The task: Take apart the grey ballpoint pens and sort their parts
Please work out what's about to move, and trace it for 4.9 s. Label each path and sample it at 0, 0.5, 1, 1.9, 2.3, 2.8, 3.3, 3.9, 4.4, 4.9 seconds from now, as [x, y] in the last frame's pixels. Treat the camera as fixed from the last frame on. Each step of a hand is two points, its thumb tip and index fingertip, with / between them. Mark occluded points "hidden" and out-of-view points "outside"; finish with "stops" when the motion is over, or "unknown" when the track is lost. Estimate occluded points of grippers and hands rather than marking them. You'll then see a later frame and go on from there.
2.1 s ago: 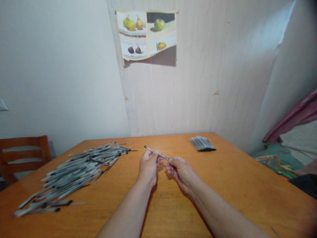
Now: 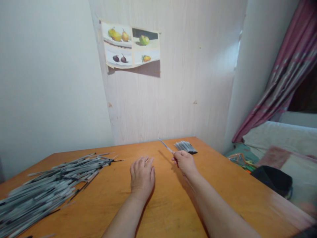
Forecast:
grey ballpoint pen: [167, 147] [196, 141] [196, 145] [194, 146] [194, 147] [194, 147] [194, 147] hidden hidden hidden
left hand: [152, 168]/[153, 159] [155, 172]/[156, 167] [154, 172]/[155, 169] [154, 172]/[154, 170] [154, 171]/[154, 169] [154, 172]/[154, 170] [155, 171]/[154, 170] [155, 171]/[155, 170] [154, 171]/[156, 169] [151, 170]/[153, 166]
right hand: [173, 152]/[174, 158] [201, 145]/[201, 149] [203, 149]/[202, 151] [200, 151]/[199, 154] [201, 150]/[198, 152] [200, 149]/[198, 151] [199, 151]/[196, 149] [201, 147]/[199, 146] [185, 148]/[183, 151] [157, 163]/[154, 167]

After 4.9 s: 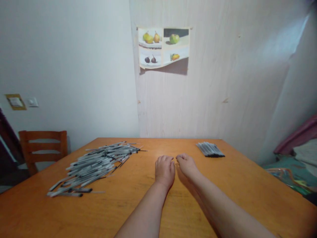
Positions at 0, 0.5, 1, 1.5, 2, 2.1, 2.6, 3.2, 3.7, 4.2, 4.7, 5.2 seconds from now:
grey ballpoint pen: hidden hidden hidden hidden hidden hidden hidden hidden hidden [125, 153] [143, 155] [157, 165]
left hand: [173, 163]/[174, 160] [158, 160]/[160, 157] [120, 161]/[122, 158] [98, 163]/[100, 159] [88, 160]/[92, 156] [89, 160]/[93, 157] [94, 160]/[97, 159] [98, 159]/[100, 159] [104, 154]/[107, 153] [126, 144]/[127, 144] [143, 146]/[144, 146] [157, 155]/[157, 155]
right hand: [179, 158]/[176, 161] [171, 166]/[169, 168] [170, 168]/[170, 171] [170, 169]/[170, 172] [168, 169]/[169, 173] [169, 169]/[169, 173] [168, 169]/[169, 173] [168, 169]/[168, 173] [168, 169]/[168, 173] [168, 169]/[168, 173] [169, 169]/[167, 173] [169, 167]/[168, 170]

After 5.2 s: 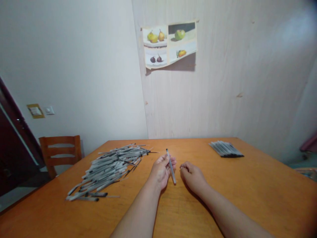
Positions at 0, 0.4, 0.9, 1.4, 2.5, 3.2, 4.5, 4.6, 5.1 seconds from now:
grey ballpoint pen: [171, 167] [169, 162] [171, 157] [172, 157] [170, 159] [169, 160] [165, 157] stops
clear pen cap: hidden hidden hidden hidden hidden hidden hidden [187, 157] [196, 151]
right hand: [182, 168]/[182, 172] [179, 166]/[176, 172] [177, 168]/[176, 173] [176, 167]/[174, 178] [173, 167]/[174, 176] [172, 167]/[174, 176] unknown

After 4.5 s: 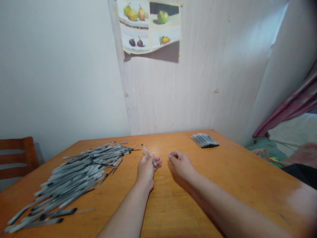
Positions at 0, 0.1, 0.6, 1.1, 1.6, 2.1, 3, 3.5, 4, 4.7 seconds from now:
clear pen cap: hidden [172, 153] [180, 145] stops

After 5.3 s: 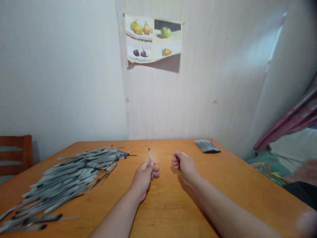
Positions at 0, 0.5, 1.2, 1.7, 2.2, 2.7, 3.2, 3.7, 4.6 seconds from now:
left hand: [155, 162]/[156, 166] [155, 162]/[157, 165] [158, 171]/[158, 163] [162, 165]/[163, 165] [158, 163]/[159, 165] [157, 163]/[158, 167] [157, 163]/[156, 169] stops
right hand: [176, 153]/[175, 157] [163, 168]/[165, 175] [170, 163]/[171, 166] [165, 167]/[165, 168] [165, 167]/[161, 176] [162, 170]/[164, 177] [163, 169]/[160, 177] [160, 173]/[163, 178] [159, 173]/[162, 178]

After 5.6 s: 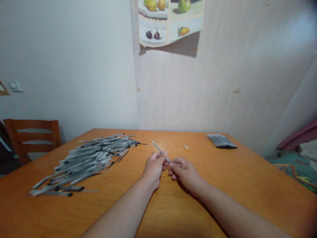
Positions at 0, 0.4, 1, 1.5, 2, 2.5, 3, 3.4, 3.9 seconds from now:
grey ballpoint pen: [161, 152] [162, 153] [160, 153] [158, 152] [153, 150] stops
small black pen tip: hidden hidden [171, 162] [172, 163] [174, 163] [189, 150] hidden hidden hidden
left hand: [168, 152]/[166, 158] [168, 152]/[165, 158] [167, 152]/[165, 158] [163, 150]/[162, 156] [157, 148]/[156, 154] stops
right hand: [169, 163]/[172, 167] [168, 165]/[174, 166] [170, 165]/[172, 168] [171, 166]/[174, 168] [173, 164]/[175, 167] [188, 152]/[187, 155] [185, 154]/[186, 156] [185, 155]/[186, 157] [167, 160]/[169, 164]

